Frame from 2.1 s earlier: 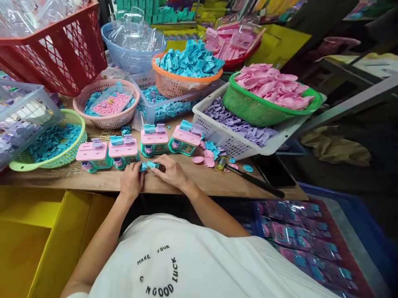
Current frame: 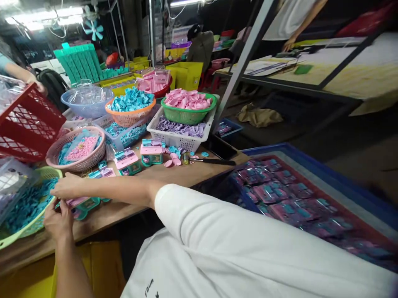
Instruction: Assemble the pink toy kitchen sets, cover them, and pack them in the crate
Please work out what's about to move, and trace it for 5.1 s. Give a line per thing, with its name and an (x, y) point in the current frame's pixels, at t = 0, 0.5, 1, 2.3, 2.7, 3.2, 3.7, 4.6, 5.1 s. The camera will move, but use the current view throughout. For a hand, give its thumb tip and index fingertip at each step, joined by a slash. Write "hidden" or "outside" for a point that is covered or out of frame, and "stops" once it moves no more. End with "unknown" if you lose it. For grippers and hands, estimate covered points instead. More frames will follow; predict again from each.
small blue plastic toy part: hidden hidden hidden (156, 181) (159, 182) (169, 157) stops
handful of pink toy plates: hidden hidden hidden hidden hidden hidden hidden (164, 163) (160, 170)
right hand: (56, 192)/(53, 201) (108, 181)/(96, 179) (160, 104)/(156, 98) (158, 183)/(151, 176) (157, 181)/(151, 178) (199, 136)/(193, 134) (189, 94)/(183, 95) (163, 159)/(165, 161) (161, 166)/(158, 167)

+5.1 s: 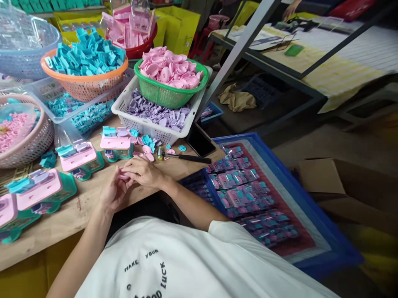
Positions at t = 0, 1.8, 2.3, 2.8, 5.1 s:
handful of pink toy plates: (125, 175) (125, 178) (124, 179) (109, 179) (84, 191)

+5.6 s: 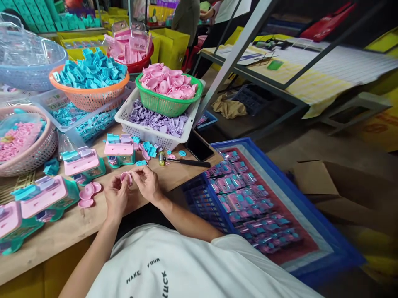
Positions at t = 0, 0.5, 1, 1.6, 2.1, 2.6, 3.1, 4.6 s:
handful of pink toy plates: (89, 194) (89, 194) (89, 194) (89, 194) (89, 194) (89, 194) (89, 194) (98, 185)
round pink toy plate: (126, 178) (126, 178) (114, 167) (113, 155) (116, 158) (115, 156) (114, 154) (116, 153)
left hand: (128, 176)/(127, 179) (127, 179)/(127, 179) (122, 173)/(112, 160) (111, 170)/(112, 157) (114, 176)/(115, 158) (112, 173)/(114, 159) (108, 175)/(113, 159) (104, 196)/(105, 189)
right hand: (132, 173)/(131, 174) (130, 173)/(130, 175) (115, 168)/(115, 170) (114, 157)/(113, 158) (119, 160)/(116, 159) (115, 159)/(117, 161) (114, 158)/(115, 160) (162, 163)/(158, 160)

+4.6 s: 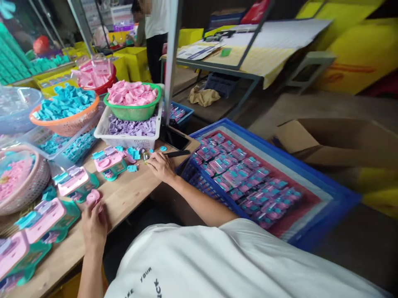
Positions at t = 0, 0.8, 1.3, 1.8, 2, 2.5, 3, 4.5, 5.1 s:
round pink toy plate: hidden (99, 197) (103, 195) (97, 192) (92, 198) (94, 194) (89, 192) hidden hidden
left hand: (101, 207)/(101, 200) (102, 195)/(106, 199) (109, 187)/(113, 192) unknown
right hand: (146, 163)/(143, 161) (112, 191)/(117, 192) (107, 190)/(112, 190) (105, 191)/(107, 192) (102, 192)/(105, 195) (101, 190)/(104, 193) (95, 193)/(99, 194) (73, 198)/(78, 196) (71, 195)/(76, 194)

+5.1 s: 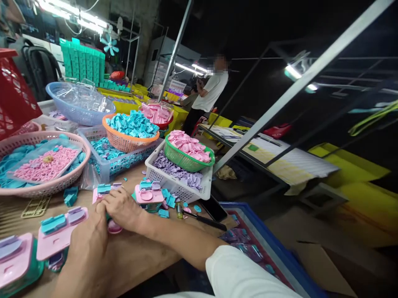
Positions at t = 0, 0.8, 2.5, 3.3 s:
round pink toy plate: hidden (107, 197) (120, 189) (120, 189)
left hand: (93, 219)/(104, 218) (97, 221)/(101, 210) (125, 223)/(127, 216) (178, 207)/(183, 210)
right hand: (102, 206)/(104, 206) (109, 198)/(106, 196) (161, 202)/(155, 199) (199, 169)/(194, 170)

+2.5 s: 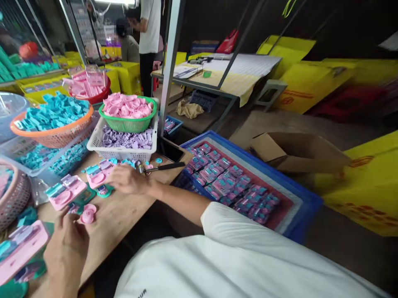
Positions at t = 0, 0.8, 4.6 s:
left hand: (80, 222)/(82, 215) (122, 182)/(129, 181) (98, 211)/(99, 210)
right hand: (109, 186)/(104, 186) (127, 139)/(125, 142) (100, 213)/(99, 215)

